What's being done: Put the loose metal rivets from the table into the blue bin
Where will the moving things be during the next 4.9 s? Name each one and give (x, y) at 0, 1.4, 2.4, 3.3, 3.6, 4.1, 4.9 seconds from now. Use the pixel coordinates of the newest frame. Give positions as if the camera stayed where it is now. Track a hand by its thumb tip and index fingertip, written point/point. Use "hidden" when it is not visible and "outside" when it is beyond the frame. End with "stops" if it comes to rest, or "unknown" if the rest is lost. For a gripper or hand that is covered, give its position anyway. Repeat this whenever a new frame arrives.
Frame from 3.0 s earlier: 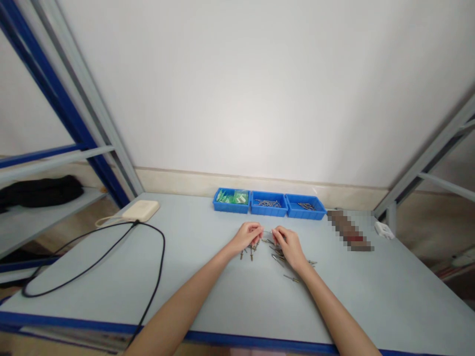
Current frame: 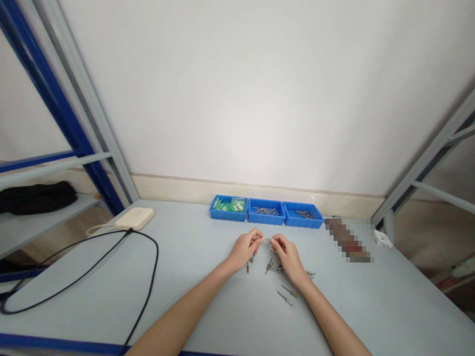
metal rivet: (266, 239) (268, 241) (267, 242) (301, 211) hidden hidden hidden
left hand: (264, 239)/(262, 244) (265, 239)/(260, 250) (265, 238)/(259, 249) (256, 227)/(255, 241) (257, 228)/(255, 242) (259, 232)/(258, 245) (262, 237)/(260, 249)
right hand: (271, 240)/(271, 249) (273, 239)/(274, 254) (273, 240)/(275, 256) (305, 208)/(308, 220) (297, 255)/(294, 253) (290, 259)/(290, 262) (271, 242)/(270, 247)

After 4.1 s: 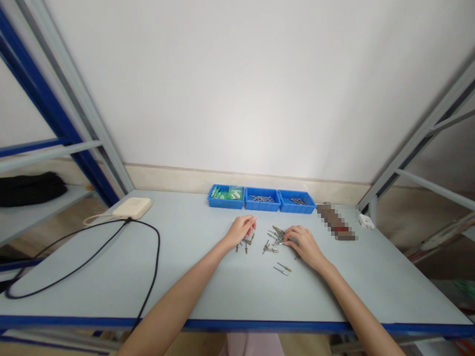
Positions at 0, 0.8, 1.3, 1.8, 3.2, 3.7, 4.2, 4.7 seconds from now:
right hand: (284, 241)/(285, 243) (268, 225)/(267, 231) (268, 225)/(267, 231) (268, 226)/(267, 229) (269, 224)/(269, 232) stops

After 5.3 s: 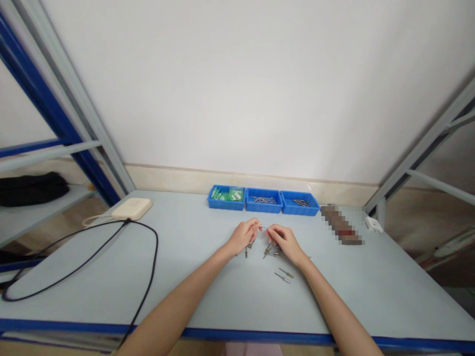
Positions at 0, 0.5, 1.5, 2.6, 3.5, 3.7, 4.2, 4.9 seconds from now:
metal rivet: (264, 228) (280, 215) hidden hidden hidden hidden hidden hidden
metal rivet: hidden hidden (279, 237) (265, 227) stops
right hand: (269, 230)/(270, 241) (282, 214)/(282, 226) (282, 239)/(281, 240) (269, 227)/(268, 233) stops

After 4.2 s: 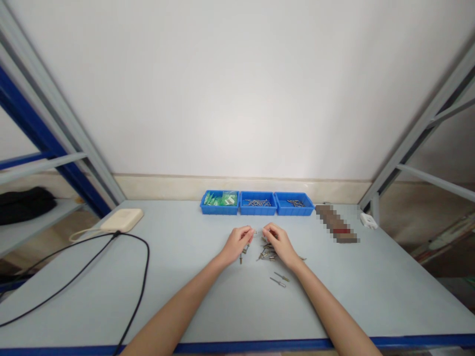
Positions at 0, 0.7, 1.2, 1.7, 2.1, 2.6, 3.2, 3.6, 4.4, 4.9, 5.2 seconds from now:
metal rivet: hidden hidden hidden hidden hidden hidden hidden (289, 255) (255, 232) (255, 227) (255, 228)
left hand: (255, 229)/(249, 242) (255, 228)/(250, 239) (255, 228)/(251, 241) (255, 228)/(251, 240) (255, 228)/(251, 243) (248, 221)/(247, 238) (252, 225)/(250, 242) (252, 228)/(249, 244) (252, 229)/(246, 241) (252, 226)/(249, 235) (252, 224)/(247, 236)
right hand: (263, 230)/(265, 237) (265, 229)/(264, 236) (265, 229)/(266, 236) (264, 230)/(264, 236) (266, 230)/(267, 239) (299, 195)/(301, 200) (290, 258)/(293, 256) (292, 254)/(292, 258) (258, 234)/(258, 235) (259, 229)/(260, 235) (259, 228)/(260, 239)

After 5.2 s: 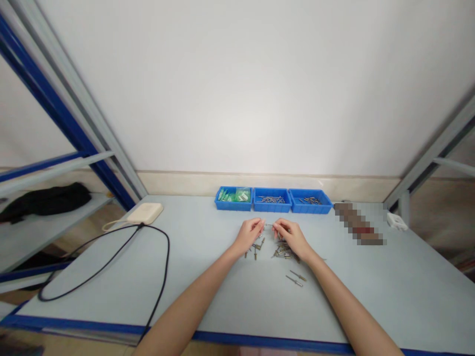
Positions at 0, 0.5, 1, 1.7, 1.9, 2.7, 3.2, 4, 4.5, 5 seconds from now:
metal rivet: hidden hidden hidden hidden hidden (313, 255) (317, 257) (273, 226) stops
right hand: (274, 225)/(275, 236) (275, 223)/(274, 232) (275, 224)/(274, 230) (275, 225)/(276, 234) (275, 225)/(275, 231) (327, 218)/(328, 219) (323, 258)/(325, 261) (276, 227)/(276, 225) (280, 228)/(279, 234) (281, 228)/(280, 234)

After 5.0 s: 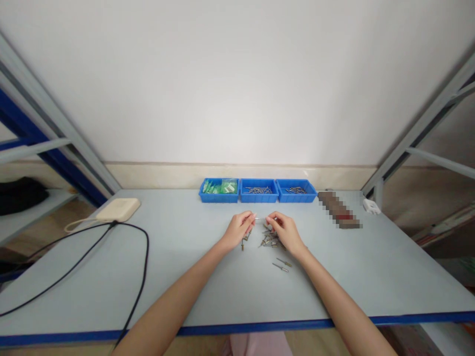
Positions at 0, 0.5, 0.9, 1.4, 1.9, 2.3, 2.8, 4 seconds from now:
metal rivet: (261, 219) (262, 218) (262, 218) (262, 218) (281, 203) hidden hidden hidden
metal rivet: hidden hidden hidden hidden hidden hidden (283, 235) (261, 221)
right hand: (267, 219)/(267, 224) (268, 218)/(267, 223) (268, 218)/(267, 224) (268, 219)/(268, 224) (287, 200)/(287, 209) (300, 218)/(302, 217) (284, 233)/(283, 236) (267, 219)/(263, 229)

